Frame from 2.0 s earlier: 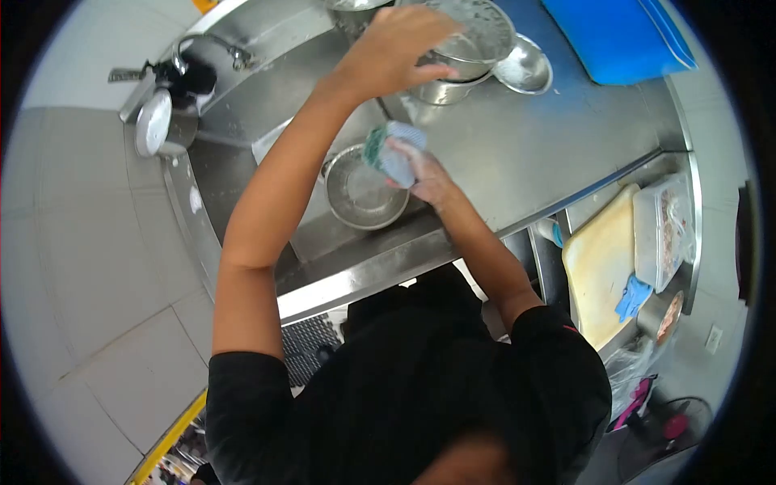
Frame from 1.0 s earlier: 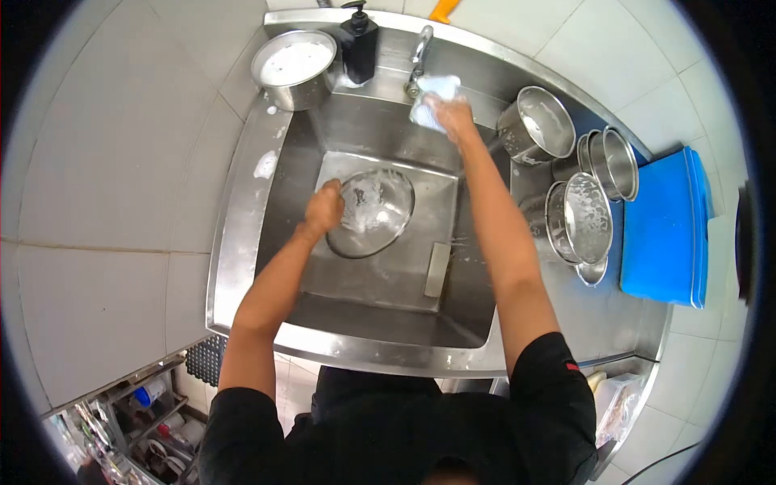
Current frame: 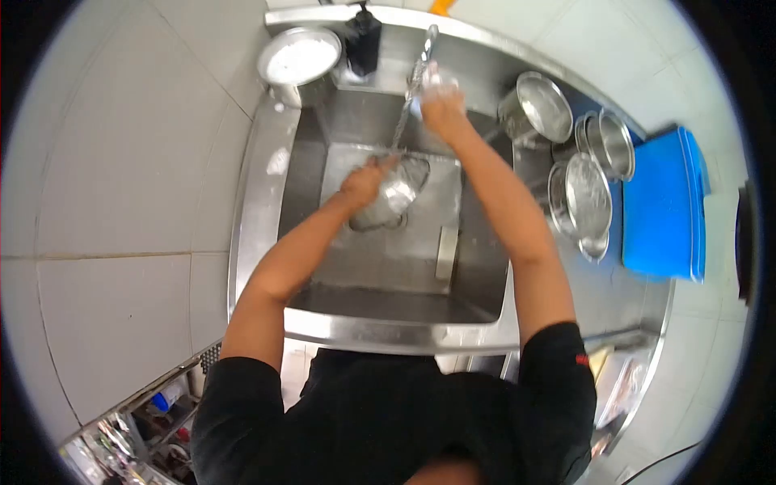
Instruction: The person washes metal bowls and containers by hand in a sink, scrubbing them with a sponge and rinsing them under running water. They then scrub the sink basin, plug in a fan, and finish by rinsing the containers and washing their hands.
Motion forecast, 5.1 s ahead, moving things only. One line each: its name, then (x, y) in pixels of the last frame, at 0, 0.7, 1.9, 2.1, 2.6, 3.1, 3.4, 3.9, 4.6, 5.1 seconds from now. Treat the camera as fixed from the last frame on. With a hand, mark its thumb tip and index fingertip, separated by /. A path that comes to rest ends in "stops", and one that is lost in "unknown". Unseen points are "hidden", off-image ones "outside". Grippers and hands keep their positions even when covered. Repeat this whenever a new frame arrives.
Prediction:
round steel mixing bowl: (390, 192) (357, 213) (355, 180) (402, 180) (425, 202) (427, 205) (440, 195) (423, 207) (433, 172) (459, 173)
blue and green sponge: (428, 93) (371, 107) (378, 131) (404, 167) (417, 174) (435, 144) (443, 130) (455, 162) (426, 199) (455, 153)
left hand: (367, 186)/(391, 156) (326, 221)/(318, 189) (326, 206)/(319, 191) (366, 207)/(358, 184) (384, 212)/(386, 185) (378, 198)/(385, 179) (384, 176)/(399, 141) (370, 182)/(365, 179) (384, 187)/(377, 192) (411, 146)/(426, 128)
right hand: (429, 103)/(430, 71) (361, 113)/(376, 98) (362, 137)/(374, 103) (390, 177)/(418, 147) (417, 196)/(422, 169) (440, 166)/(438, 141) (437, 146)/(452, 118) (441, 171)/(450, 156) (428, 186)/(427, 184) (445, 150)/(449, 141)

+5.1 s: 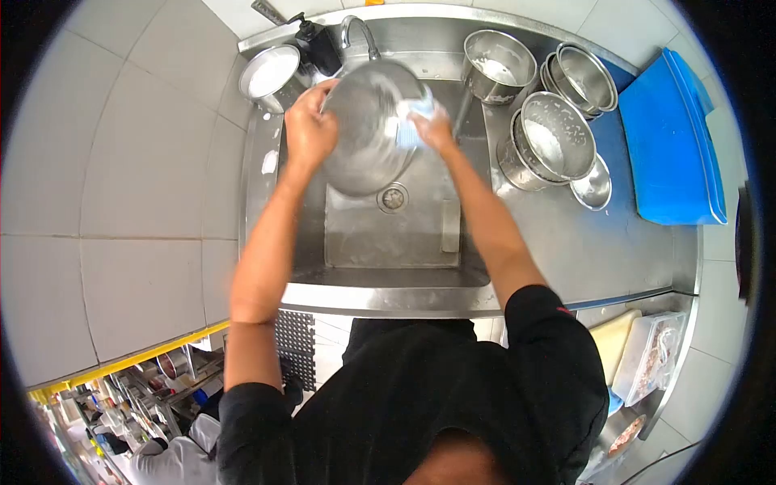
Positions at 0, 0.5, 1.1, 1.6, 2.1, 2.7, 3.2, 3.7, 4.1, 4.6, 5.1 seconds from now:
round steel mixing bowl: (370, 127) (360, 150) (380, 155) (372, 162) (370, 158) (382, 166) (349, 161) (332, 147) (357, 167) (302, 207) (288, 213)
blue and green sponge: (411, 120) (404, 113) (404, 180) (382, 191) (372, 194) (430, 113) (392, 172) (399, 163) (383, 133) (317, 110) (268, 79)
left hand: (335, 118)/(345, 101) (320, 135)/(326, 120) (350, 153)/(349, 147) (340, 149)/(341, 156) (335, 142)/(332, 148) (341, 131)/(347, 148) (322, 156)/(333, 150) (317, 146)/(330, 160) (339, 162)/(349, 175) (299, 192)/(310, 202) (299, 204)/(299, 208)
right hand: (398, 119)/(405, 111) (395, 118)/(405, 93) (400, 182)/(424, 173) (375, 188)/(385, 167) (371, 208)/(368, 201) (424, 127)/(421, 113) (390, 178)/(398, 158) (386, 136)/(384, 147) (369, 131)/(376, 132) (289, 120)/(305, 106) (255, 66)/(278, 40)

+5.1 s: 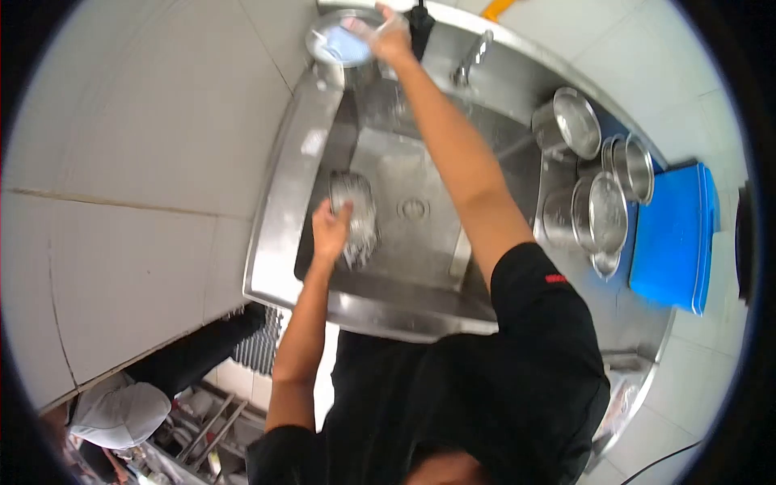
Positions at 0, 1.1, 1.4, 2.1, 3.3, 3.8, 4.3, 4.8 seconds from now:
round steel mixing bowl: (354, 218) (429, 161) (443, 160) (395, 192) (373, 230) stops
blue and green sponge: (343, 45) (343, 45) (343, 45) (343, 45) (343, 45) (353, 70) (408, 189) (437, 267)
steel soap pot: (343, 50) (343, 50) (343, 50) (343, 50) (349, 48) (354, 66) (408, 188) (438, 267)
black soap pump bottle: (420, 29) (420, 29) (420, 29) (420, 29) (420, 29) (417, 41) (459, 195) (454, 201)
left hand: (349, 203)/(345, 206) (432, 126)/(435, 130) (436, 146)/(433, 148) (394, 173)/(391, 169) (337, 57)/(322, 72) (331, 79)/(332, 79) (381, 188)/(382, 186) (419, 247)/(421, 250)
right hand: (351, 27)/(382, 10) (441, 102)/(436, 103) (474, 197)/(478, 197) (408, 142)/(407, 142) (418, 27)/(441, 13) (416, 43)/(431, 32) (462, 196)/(471, 185) (455, 208)/(464, 191)

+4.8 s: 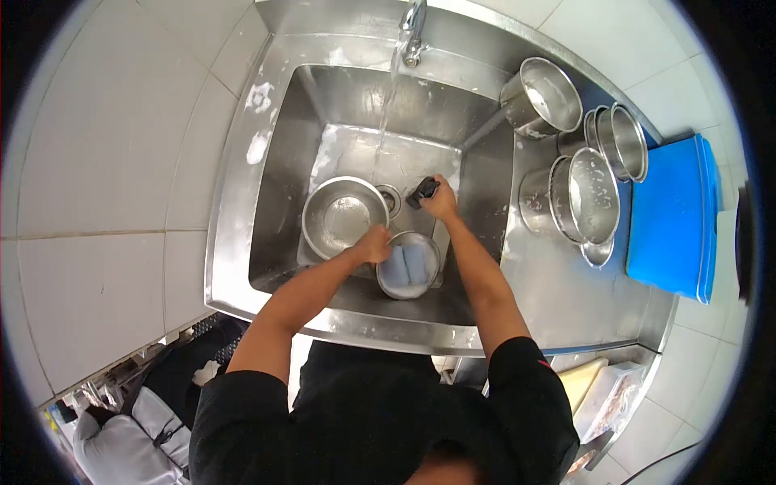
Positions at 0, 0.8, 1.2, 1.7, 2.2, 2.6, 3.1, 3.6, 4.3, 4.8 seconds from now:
chrome gooseneck faucet: (413, 27) (401, 2) (438, 8) (438, 3) (437, 7) (437, 7) (436, 7) (427, 11) outside outside
left hand: (383, 245)/(386, 248) (389, 220)/(387, 215) (361, 196)/(361, 196) (314, 230)/(317, 228) (320, 239)/(321, 235) (344, 233)/(345, 231) (351, 233)/(352, 231) (348, 239)/(351, 234) (269, 243)/(271, 234) (276, 131)/(255, 111)
right hand: (423, 199)/(432, 180) (389, 9)/(409, 23) (466, 26)/(480, 36) (480, 6)/(480, 10) outside (479, 24)/(479, 33) (473, 15)/(463, 19) (397, 21)/(398, 39) outside outside

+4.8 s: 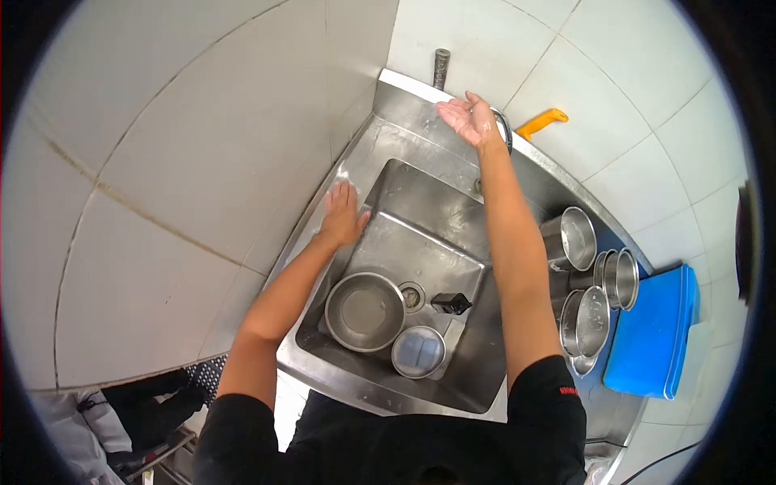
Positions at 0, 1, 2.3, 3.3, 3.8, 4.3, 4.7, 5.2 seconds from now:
chrome gooseneck faucet: (506, 127) (506, 127) (524, 150) (528, 172) (514, 179) stops
left hand: (365, 213)/(352, 186) (388, 100)/(379, 87) (426, 271)/(427, 264) (457, 227)/(459, 224) (396, 181)/(391, 160) (427, 173)/(423, 169) (482, 224)/(480, 220) (388, 280)/(387, 285)
right hand: (468, 92)/(449, 100) (463, 95)/(448, 93) (549, 165)/(548, 166) (512, 188)/(506, 196) (484, 161)/(468, 161) (483, 159)/(470, 152) (494, 181)/(490, 179) (430, 339)/(431, 331)

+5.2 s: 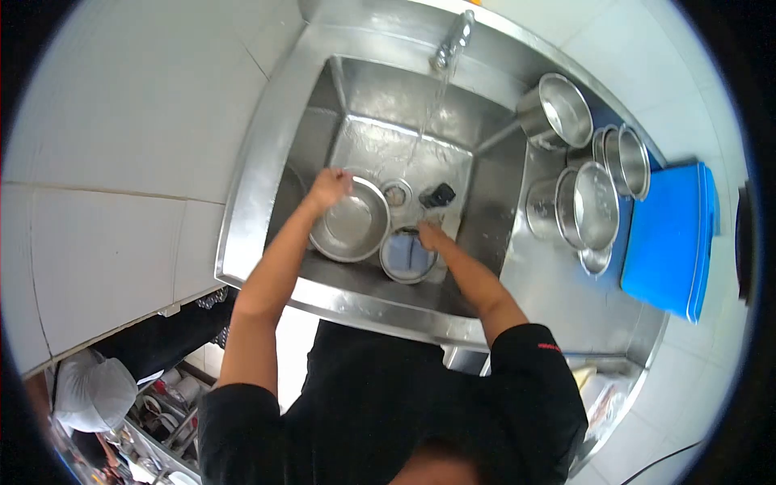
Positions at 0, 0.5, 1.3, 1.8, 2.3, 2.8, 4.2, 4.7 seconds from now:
blue and green sponge: (409, 253) (412, 251) (327, 58) (317, 29) stops
steel soap pot: (409, 253) (411, 253) (322, 63) (319, 34) stops
black soap pump bottle: (438, 196) (438, 196) (438, 196) (438, 196) (431, 197) (410, 140) (388, 45) hidden
left hand: (349, 178)/(350, 184) (326, 211)/(330, 212) (273, 190)/(277, 178) (280, 195)/(289, 184) (365, 187)/(372, 183) (387, 164)/(379, 142) (404, 25)/(375, 16) (406, 36)/(381, 15)
right hand: (421, 239)/(421, 230) (430, 239)/(431, 234) (360, 76)/(365, 70) (355, 65)/(352, 73) (433, 203)/(439, 195) (423, 147)/(430, 139) (441, 115)/(455, 104) (409, 188)/(407, 189)

